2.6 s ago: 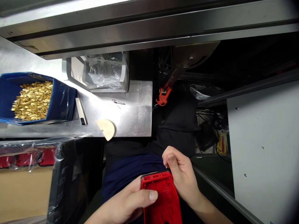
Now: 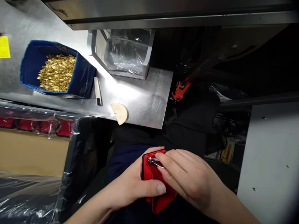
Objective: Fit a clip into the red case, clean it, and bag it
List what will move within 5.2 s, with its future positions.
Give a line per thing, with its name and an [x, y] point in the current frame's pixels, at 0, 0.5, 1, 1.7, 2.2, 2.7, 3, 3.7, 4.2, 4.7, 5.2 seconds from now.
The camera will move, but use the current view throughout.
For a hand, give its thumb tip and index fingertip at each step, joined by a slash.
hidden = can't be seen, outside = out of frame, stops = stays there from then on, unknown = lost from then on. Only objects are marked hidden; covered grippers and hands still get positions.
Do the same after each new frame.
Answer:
red and black plastic case: [158, 182] [160, 179] [159, 184] [153, 165] [154, 164] [152, 167] [151, 169] [144, 168] [144, 159] [154, 156] [157, 162]
metal nail clipper: [155, 162] [169, 149] [153, 158] [155, 161] [152, 165] [155, 161] [153, 165] [138, 94] stops
left hand: [165, 190]/[164, 150] [160, 185]/[166, 152] [159, 181]/[170, 155] [161, 190]/[158, 143] [164, 192]/[157, 143] [160, 191]/[157, 143] [161, 194]/[158, 145] [138, 175]/[142, 138] [144, 146]/[142, 139] [152, 136]/[155, 133] [155, 148]/[162, 148]
right hand: [165, 170]/[157, 161] [176, 160]/[167, 151] [164, 164]/[155, 156] [159, 170]/[153, 165] [154, 172]/[148, 170] [159, 170]/[152, 164] [156, 171]/[149, 169] [138, 99]/[138, 91] [154, 176]/[151, 169] [157, 169]/[156, 175] [157, 162]/[154, 168]

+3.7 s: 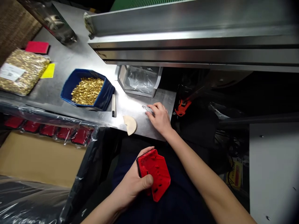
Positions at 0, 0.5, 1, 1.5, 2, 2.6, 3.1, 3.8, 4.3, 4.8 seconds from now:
red and black plastic case: [155, 174] [152, 167] [162, 165] [165, 171] [166, 172] [159, 149] [161, 161] [174, 156] [123, 173] [127, 179]
left hand: [151, 176]/[151, 147] [154, 155]/[151, 149] [160, 146]/[162, 144] [163, 157]/[169, 157] [166, 163]/[172, 161] [151, 143]/[154, 134] [163, 145]/[167, 145] [165, 173]/[160, 133] [112, 147]/[127, 144] [113, 157]/[133, 153]
right hand: [149, 113]/[149, 107] [162, 182]/[159, 177] [165, 177]/[163, 184] [164, 171]/[161, 178] [172, 157]/[176, 176] [161, 157]/[158, 160] [160, 160]/[160, 163] unknown

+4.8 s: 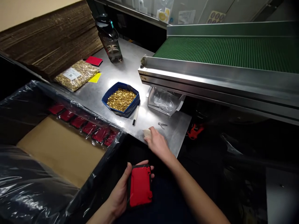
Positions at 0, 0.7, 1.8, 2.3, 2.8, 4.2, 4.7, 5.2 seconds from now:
red and black plastic case: [140, 186] [145, 189] [143, 190] [142, 184] [142, 179] [145, 174] [146, 177] [133, 175]
beige half-round eraser pad: [147, 134] [154, 180] [146, 191] [151, 182] [155, 175] [152, 127] stops
orange air blow gun: [195, 131] [195, 131] [195, 131] [195, 131] [195, 131] [191, 168] [177, 189] [191, 181]
left hand: [133, 160]/[147, 161] [146, 162]/[156, 168] [143, 161]/[152, 169] unknown
right hand: [147, 138]/[149, 132] [156, 190]/[159, 190] [151, 189]/[156, 190] [157, 173]/[157, 169] [158, 183]/[160, 181] [202, 170]/[196, 164] [193, 198]/[193, 194] [207, 188]/[212, 191]

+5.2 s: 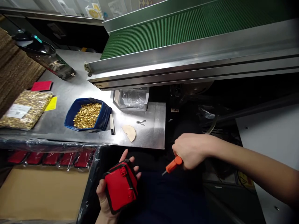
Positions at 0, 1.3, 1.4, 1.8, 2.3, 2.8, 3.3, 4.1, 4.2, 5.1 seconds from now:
red and black plastic case: [121, 187] [153, 138] stops
orange air blow gun: [174, 164] [173, 117] [173, 117] [175, 114] stops
small clear plastic bag: hidden hidden hidden hidden hidden [134, 98] [148, 115] [158, 131] [158, 135] [135, 162]
left hand: [106, 178]/[126, 153] [149, 128]/[149, 127] [149, 130]/[147, 127] [149, 135]/[144, 126] [137, 93]/[134, 95] [132, 93]/[131, 95] [146, 120]/[147, 122] [148, 133]/[148, 133] [150, 133]/[148, 134] [129, 152]/[127, 159]
right hand: [187, 164]/[191, 165] [174, 117]/[171, 112] [174, 117]/[170, 111] [186, 115]/[182, 111] [197, 124]/[195, 121] [194, 122]/[192, 119] [148, 116]/[147, 115] [167, 132]/[173, 139] [163, 135]/[170, 143] [154, 143]/[152, 146]

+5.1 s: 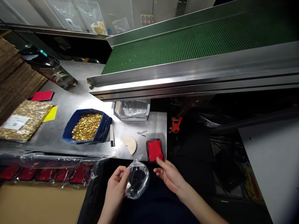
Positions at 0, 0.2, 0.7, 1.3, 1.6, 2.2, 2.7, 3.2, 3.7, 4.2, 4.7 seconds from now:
red and black plastic case: [155, 151] [161, 147] [172, 175] [168, 156] [163, 152] [151, 150] [153, 153] stops
small clear plastic bag: [137, 179] [144, 175] [160, 157] [163, 146] [158, 146] [149, 155] [152, 154] [152, 154] [153, 151] [155, 151] [154, 157]
left hand: [130, 169]/[127, 176] [138, 163]/[136, 171] [161, 167]/[162, 170] [160, 159]/[163, 156] [158, 155]/[159, 157] [147, 161]/[143, 151] [148, 155]/[146, 157] [141, 152]/[141, 158] [146, 148]/[143, 144] [147, 151]/[148, 149] [145, 154]/[143, 160]
right hand: [156, 158]/[154, 160] [164, 152]/[162, 152] [176, 184]/[176, 187] [170, 165]/[170, 167] [165, 155]/[168, 161] [150, 154]/[154, 157] [160, 150]/[162, 153] [167, 150]/[168, 156] [163, 148]/[163, 146] [163, 155]/[164, 152] [167, 160]/[168, 170]

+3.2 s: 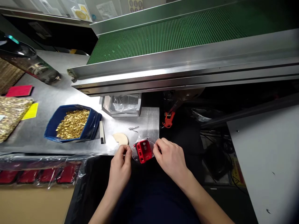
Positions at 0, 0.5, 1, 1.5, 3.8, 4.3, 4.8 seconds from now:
small gold metal clip: hidden hidden hidden hidden hidden [61, 124] [115, 149]
left hand: [131, 148]/[131, 154] [137, 144]/[134, 141] [137, 147]/[138, 144] [134, 150]/[132, 156] [69, 124]/[68, 124] [68, 123]/[66, 126] [114, 147]/[118, 151]
right hand: [157, 145]/[158, 151] [154, 144]/[154, 141] [154, 150]/[155, 147] [157, 155]/[158, 165] unknown

